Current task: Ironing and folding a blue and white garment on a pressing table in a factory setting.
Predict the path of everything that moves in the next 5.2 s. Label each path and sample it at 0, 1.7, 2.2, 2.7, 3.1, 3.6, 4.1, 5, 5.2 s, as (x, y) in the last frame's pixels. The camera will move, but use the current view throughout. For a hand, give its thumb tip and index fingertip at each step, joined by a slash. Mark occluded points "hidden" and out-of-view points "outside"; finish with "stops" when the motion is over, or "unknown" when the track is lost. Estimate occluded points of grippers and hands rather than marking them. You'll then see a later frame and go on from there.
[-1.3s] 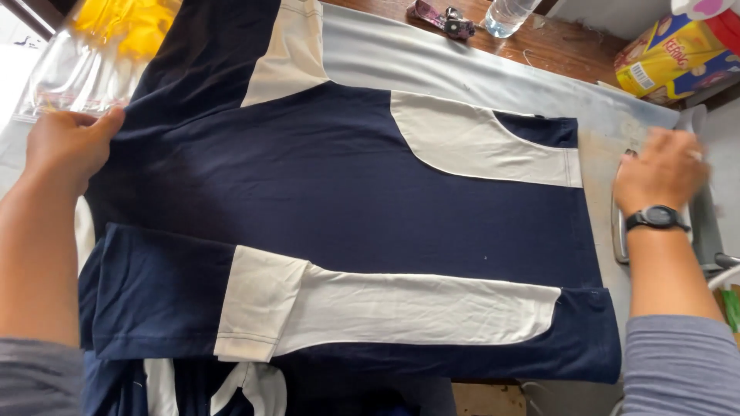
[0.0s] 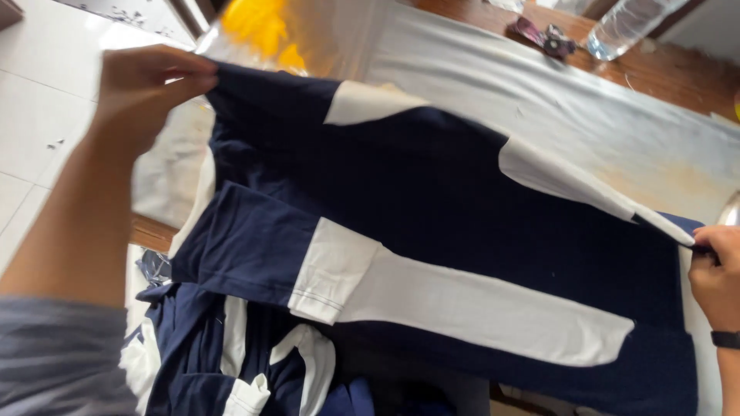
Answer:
navy and white shirt: (416, 231) (420, 267) (416, 269) (406, 254) (387, 248) (395, 253) (393, 251) (406, 262) (418, 257)
left hand: (215, 83)/(205, 68) (219, 140)/(214, 125) (216, 132)/(219, 120) (227, 128)/(223, 110) (207, 121)/(198, 101) (206, 118)/(196, 97) (202, 130)/(189, 113) (214, 143)/(210, 121) (254, 146)/(239, 137)
right hand: (705, 246)/(698, 245) (687, 356)/(668, 340) unknown

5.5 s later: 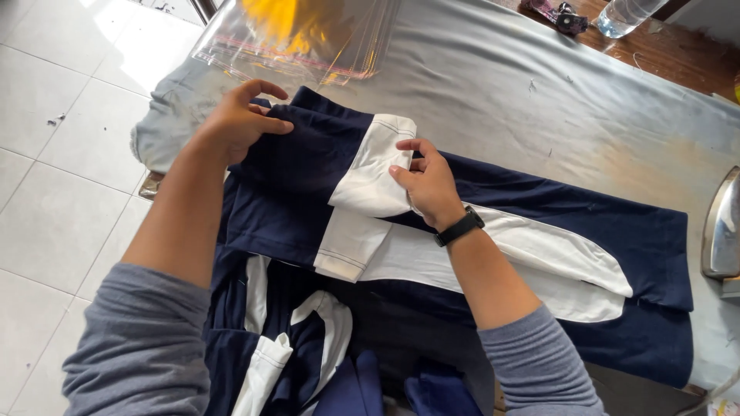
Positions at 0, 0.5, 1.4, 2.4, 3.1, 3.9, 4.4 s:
navy and white shirt: (445, 237) (440, 231) (429, 221) (413, 216) (407, 217) (407, 220) (416, 218)
left hand: (287, 126)/(281, 100) (253, 193)/(256, 134) (251, 187)/(249, 138) (472, 255)/(479, 256) (472, 255)/(491, 251) (498, 268)/(511, 263) (495, 264)/(517, 261)
right hand: (393, 169)/(398, 151) (378, 205)/(377, 161) (399, 239)/(411, 207) (534, 294)/(540, 289) (564, 405)/(553, 385) (674, 306)/(676, 310) (683, 399)/(686, 379)

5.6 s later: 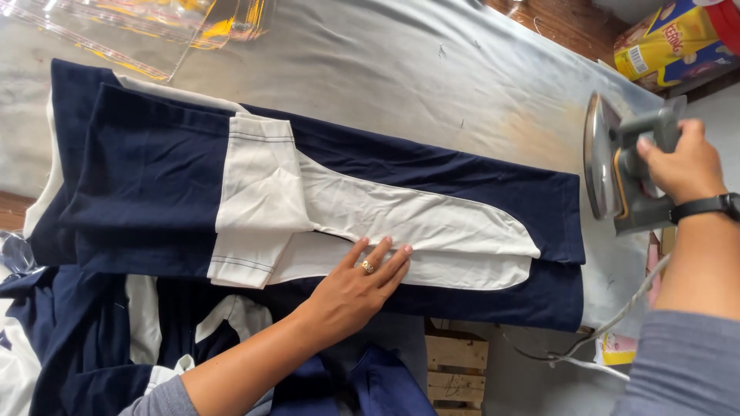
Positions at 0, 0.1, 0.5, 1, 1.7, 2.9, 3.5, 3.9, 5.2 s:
navy and white shirt: (312, 208) (311, 204) (313, 204) (317, 205) (310, 206) (320, 222) (307, 219) (309, 216) (302, 217)
gray electric iron: (627, 162) (607, 141) (385, 149) (402, 168) (540, 198) (357, 184) (347, 172) (344, 155) (583, 226)
left hand: (376, 284)/(408, 263) (380, 281)/(408, 262) (387, 288)/(402, 274) (213, 125)/(194, 95) (204, 130)/(172, 86) (204, 127)/(165, 78) stops
right hand: (641, 139)/(675, 139) (601, 119)/(639, 117) (363, 144)/(407, 120) (381, 158)/(430, 144) (526, 185)/(560, 183) (352, 181)/(386, 156) (327, 156)/(374, 137) (320, 133)/(369, 124) (580, 183)/(628, 213)

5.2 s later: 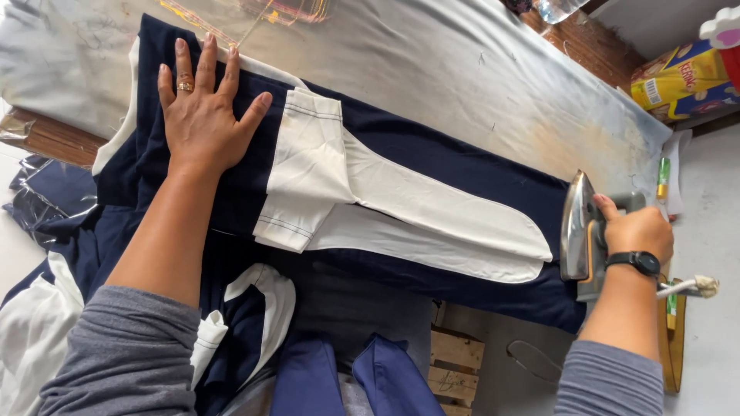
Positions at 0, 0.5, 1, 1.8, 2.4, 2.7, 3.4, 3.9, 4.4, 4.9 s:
navy and white shirt: (341, 191) (345, 194) (355, 208) (341, 198) (338, 207) (344, 202) (379, 198) (391, 203) (389, 192) (386, 182)
gray electric iron: (595, 231) (560, 197) (241, 112) (222, 74) (193, 101) (219, 109) (365, 102) (337, 130) (517, 203) (608, 207)
left hand: (268, 95)/(234, 47) (211, 144)/(182, 90) (165, 164)/(147, 164) (125, 184)/(104, 176) (98, 194)/(67, 186) (107, 192)/(86, 176) (147, 154)/(143, 156) (140, 163)/(132, 163) (258, 146)/(257, 115) (419, 237)/(433, 202)
right hand: (593, 193)/(634, 226) (542, 166)/(586, 180) (224, 114)/(278, 89) (193, 50)/(269, 41) (189, 106)/(243, 77) (211, 110)/(270, 84) (328, 78)/(382, 73) (311, 134)/(354, 107) (497, 203)/(533, 195) (597, 179)/(647, 203)

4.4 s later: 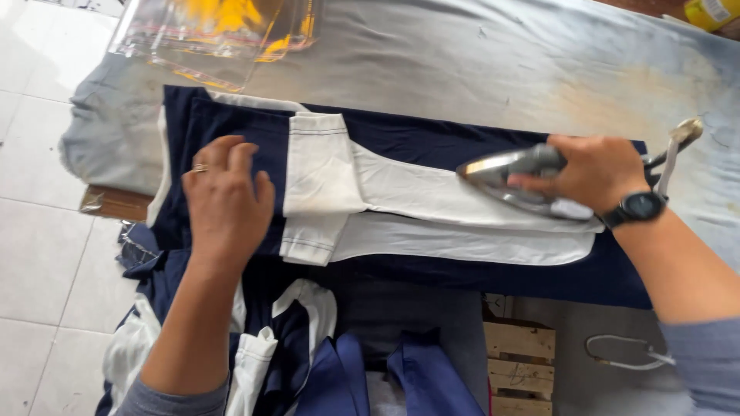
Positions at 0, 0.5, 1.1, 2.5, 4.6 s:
navy and white shirt: (393, 196) (387, 188) (369, 196) (339, 180) (535, 200)
gray electric iron: (532, 181) (662, 163) (718, 172) stops
left hand: (262, 179)/(255, 152) (432, 236)/(441, 197) (454, 261)/(470, 222) (498, 294)/(500, 288) (398, 248)/(392, 207)
right hand: (515, 184)/(557, 168) (647, 131)/(721, 146) (608, 221)/(617, 190) (503, 220)/(513, 202) unknown

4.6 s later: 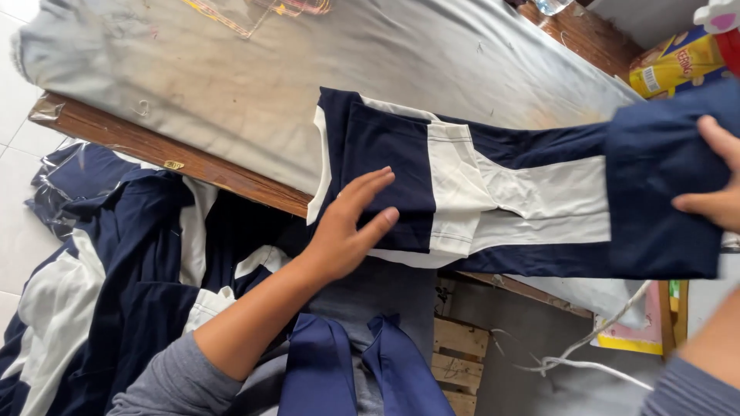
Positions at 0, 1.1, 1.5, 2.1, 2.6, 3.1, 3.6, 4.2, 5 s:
navy and white shirt: (520, 191) (420, 180) (410, 180) (412, 181) (415, 180) (408, 185) (413, 176) stops
left hand: (394, 214)/(394, 176) (374, 178)/(345, 104) (350, 117)/(330, 73) (379, 90)/(372, 85) (393, 86)/(377, 89) (347, 84)/(341, 82) (331, 211)/(308, 190) (347, 250)/(342, 231) (396, 161)/(395, 119)

